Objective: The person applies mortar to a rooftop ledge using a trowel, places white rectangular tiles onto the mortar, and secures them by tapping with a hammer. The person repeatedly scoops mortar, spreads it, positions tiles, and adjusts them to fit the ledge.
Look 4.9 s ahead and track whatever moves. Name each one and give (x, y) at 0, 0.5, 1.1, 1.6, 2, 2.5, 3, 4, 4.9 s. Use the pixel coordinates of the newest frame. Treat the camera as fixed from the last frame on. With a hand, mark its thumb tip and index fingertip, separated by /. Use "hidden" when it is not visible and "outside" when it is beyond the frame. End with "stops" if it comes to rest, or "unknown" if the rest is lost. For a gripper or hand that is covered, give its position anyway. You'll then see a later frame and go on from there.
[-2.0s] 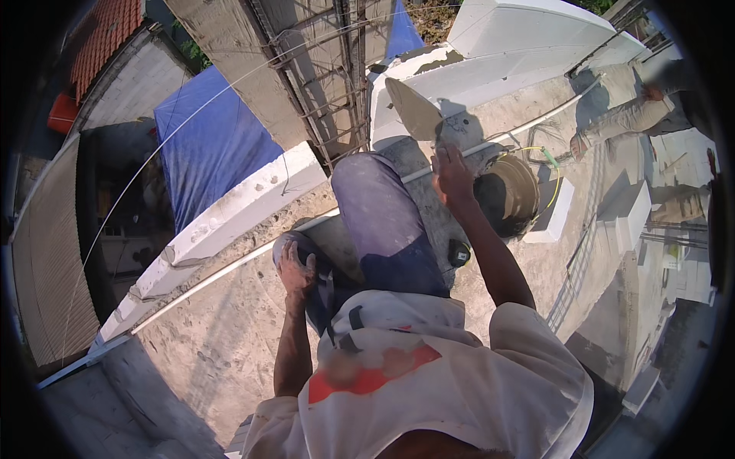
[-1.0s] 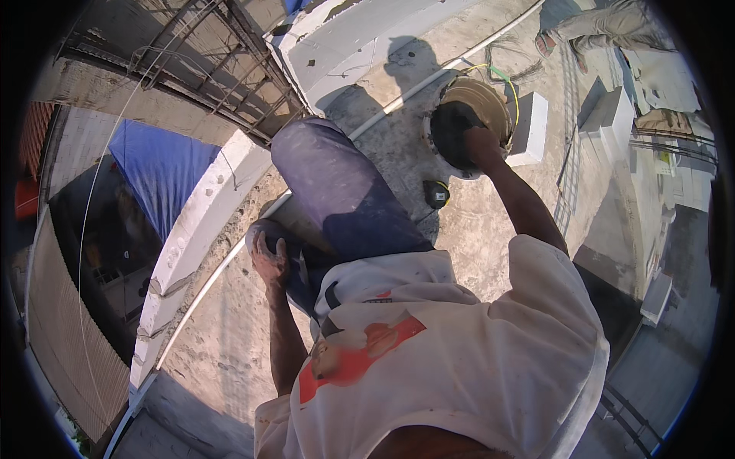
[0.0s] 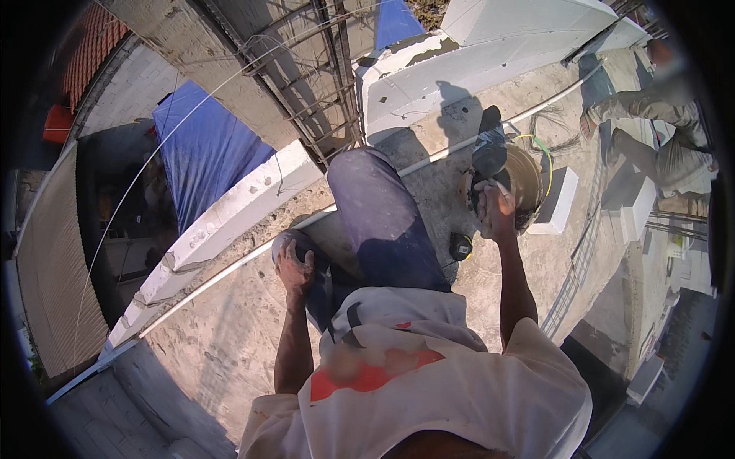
pointed steel trowel with wooden handle: (489, 158) (414, 107) (469, 71) (517, 204) (497, 200) (504, 163) (476, 64) (504, 46) (510, 219)
left hand: (311, 254)/(293, 241) (312, 253)/(294, 240) (312, 253)/(294, 240) (310, 253)/(293, 238) (307, 254)/(290, 240) (310, 253)/(293, 240) (314, 251)/(295, 238) (312, 253)/(296, 240) (270, 265)/(257, 263)
right hand: (484, 184)/(481, 190) (432, 150)/(438, 136) (493, 113)/(496, 101) (522, 207)/(529, 206) (496, 216)/(500, 215) (505, 189)/(517, 190) (483, 68)/(490, 80) (518, 56)/(517, 67) (551, 205)/(578, 216)

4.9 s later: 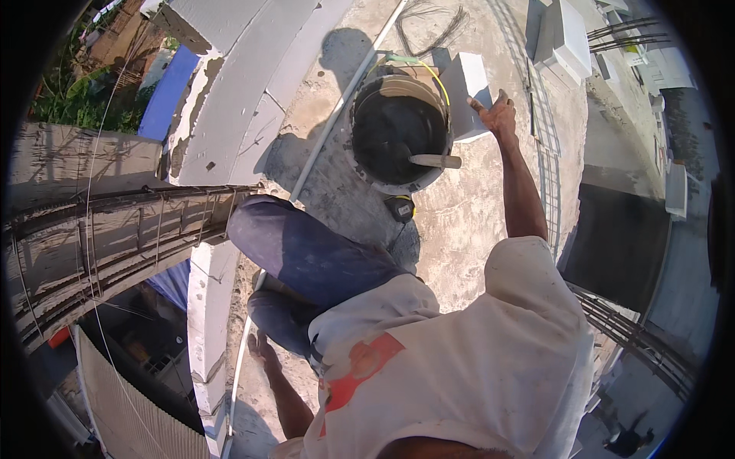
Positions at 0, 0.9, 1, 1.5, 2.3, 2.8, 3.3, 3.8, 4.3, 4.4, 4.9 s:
white rectangular block: (469, 95) (496, 96) (489, 95) (209, 262) (142, 181) (130, 166) (257, 199) (282, 213) (323, 213) stops
left hand: (259, 330)/(252, 332) (233, 276)/(223, 260) (235, 269)/(223, 251) (255, 234)/(271, 217) (205, 174)/(198, 163) (200, 169)/(207, 162) (242, 244)/(236, 230) (139, 406)/(135, 380) (221, 375)/(221, 373) (238, 373)/(235, 370) (263, 357)/(254, 350)
right hand: (467, 102)/(506, 92) (547, 134)/(533, 112) (543, 135)/(527, 110) (381, 204)/(307, 67) (217, 32)/(132, 60) (205, 28)/(129, 49) (323, 172)/(285, 130) (328, 219)/(315, 189) (354, 233)/(342, 202) (356, 233)/(344, 200) (353, 235)/(338, 200)

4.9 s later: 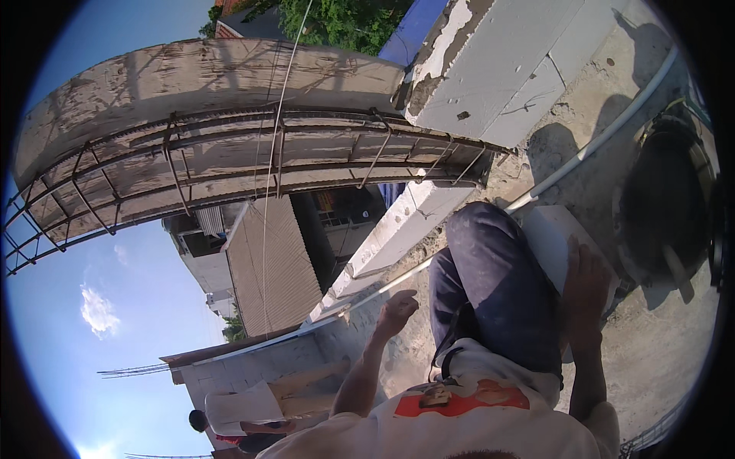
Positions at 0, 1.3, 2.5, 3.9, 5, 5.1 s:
white rectangular block: (560, 247) (543, 303) (543, 303) (550, 287) (488, 254) (418, 248)
left hand: (414, 304)/(412, 293) (185, 6)/outside outside (441, 293)/(427, 261) (489, 268)/(479, 226) (496, 244)/(490, 203)
right hand: (569, 277)/(580, 236) outside/(323, 2) outside/(312, 7) (573, 290)/(578, 220) (581, 253)/(588, 165) (574, 236)/(522, 131)

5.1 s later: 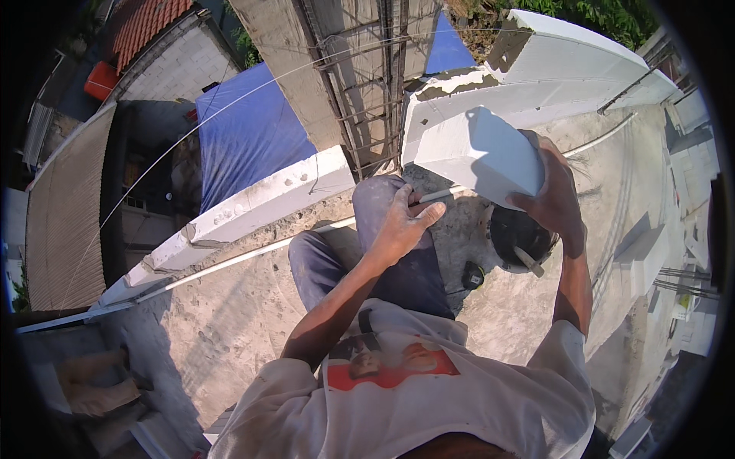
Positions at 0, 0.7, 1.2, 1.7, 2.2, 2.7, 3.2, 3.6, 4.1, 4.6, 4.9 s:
white rectangular block: (480, 156) (463, 78) (462, 68) (458, 60) (455, 60) (454, 56) (477, 50) (450, 67) (438, 67) (448, 72) (462, 70)
left hand: (437, 203)/(414, 185) (433, 110)/(443, 118) (432, 105)/(440, 113) (433, 98)/(442, 104) (425, 100)/(433, 107) (420, 85)/(420, 106) (475, 98)/(461, 79) (497, 34)/outside (494, 39)/(475, 4) (509, 41)/(511, 19) (502, 45)/(494, 17)
right hand: (512, 193)/(521, 137) (514, 95)/(490, 38) (511, 74)/(475, 16) (508, 68)/(476, 16) (495, 62)/(459, 17) (489, 51)/(472, 23) (448, 179)/(462, 163) (455, 305)/(473, 299) (445, 308)/(454, 309) (547, 234)/(545, 231) (533, 226)/(536, 228)

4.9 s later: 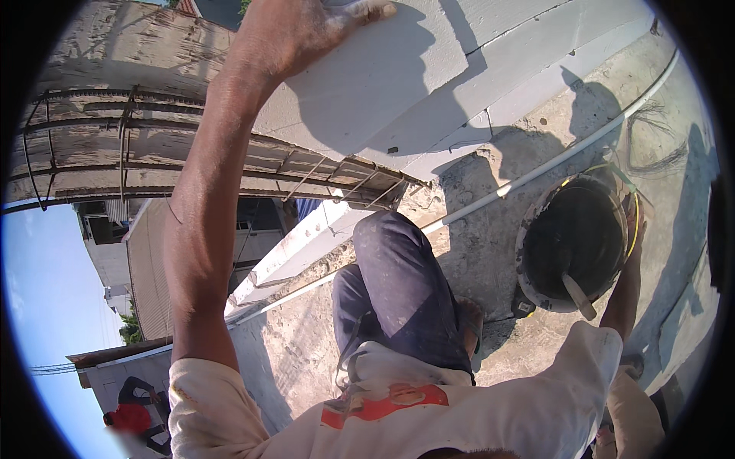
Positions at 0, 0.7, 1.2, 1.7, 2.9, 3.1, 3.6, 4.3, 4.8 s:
white rectangular block: (373, 80) (378, 63) (381, 64) (382, 64) (394, 68) (381, 67) (372, 65) (379, 67) (381, 60)
claw hammer with wooden handle: (626, 189) (649, 214) (515, 217) (410, 161) (435, 145) (417, 158) (407, 162) (458, 130) (472, 117)
left hand: (380, 13)/outside (399, 17)/outside (402, 4)/outside (399, 4)/outside outside (401, 4)/(398, 2) outside outside (402, 16)/outside
right hand: (614, 213)/(619, 214) (642, 227)/(644, 234) (508, 221)/(518, 216) (396, 181)/(416, 166) (420, 164)/(444, 152) (396, 175)/(419, 154) (404, 175)/(414, 163) (430, 147)/(450, 143) (453, 144)/(471, 134)

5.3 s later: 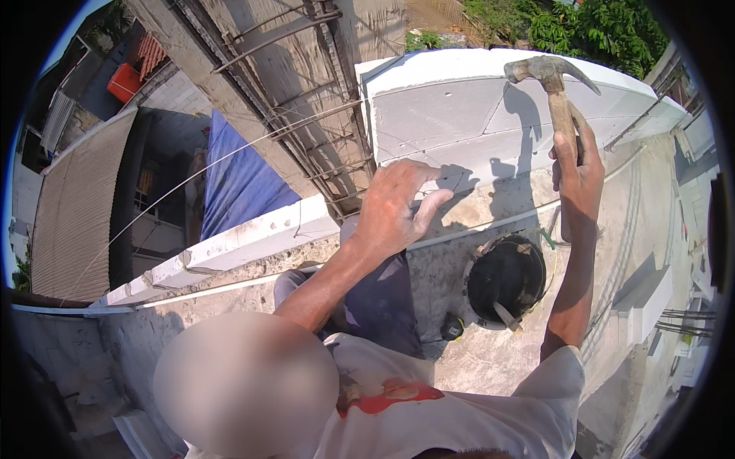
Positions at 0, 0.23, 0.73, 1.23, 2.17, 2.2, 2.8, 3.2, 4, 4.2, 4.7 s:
white rectangular block: (431, 103) (431, 103) (437, 103) (444, 103) (449, 102) (448, 101) (443, 101) (445, 102) (405, 142) hidden hidden
claw hammer with wooden handle: (558, 106) (508, 73) (495, 30) (483, 29) (523, 40) (506, 49) (523, 38) (529, 182) (425, 333) hidden hidden
left hand: (441, 196)/(431, 157) (390, 148)/(333, 131) (402, 119)/(349, 116) (407, 120)/(359, 114) (404, 120)/(352, 111) (404, 120)/(351, 112) (401, 121)/(352, 114) (401, 126)/(361, 113) (299, 341)/(292, 335) (319, 331)/(295, 319) (335, 334)/(289, 314)
right hand: (560, 133)/(566, 110) (523, 104)/(524, 69) (502, 58)/(504, 20) (496, 58)/(490, 20) (530, 69)/(533, 35) (525, 73)/(527, 37) (536, 70)/(539, 42) (512, 192)/(516, 177) (423, 309)/(427, 301) (490, 278)/(494, 269) (560, 242)/(567, 248)

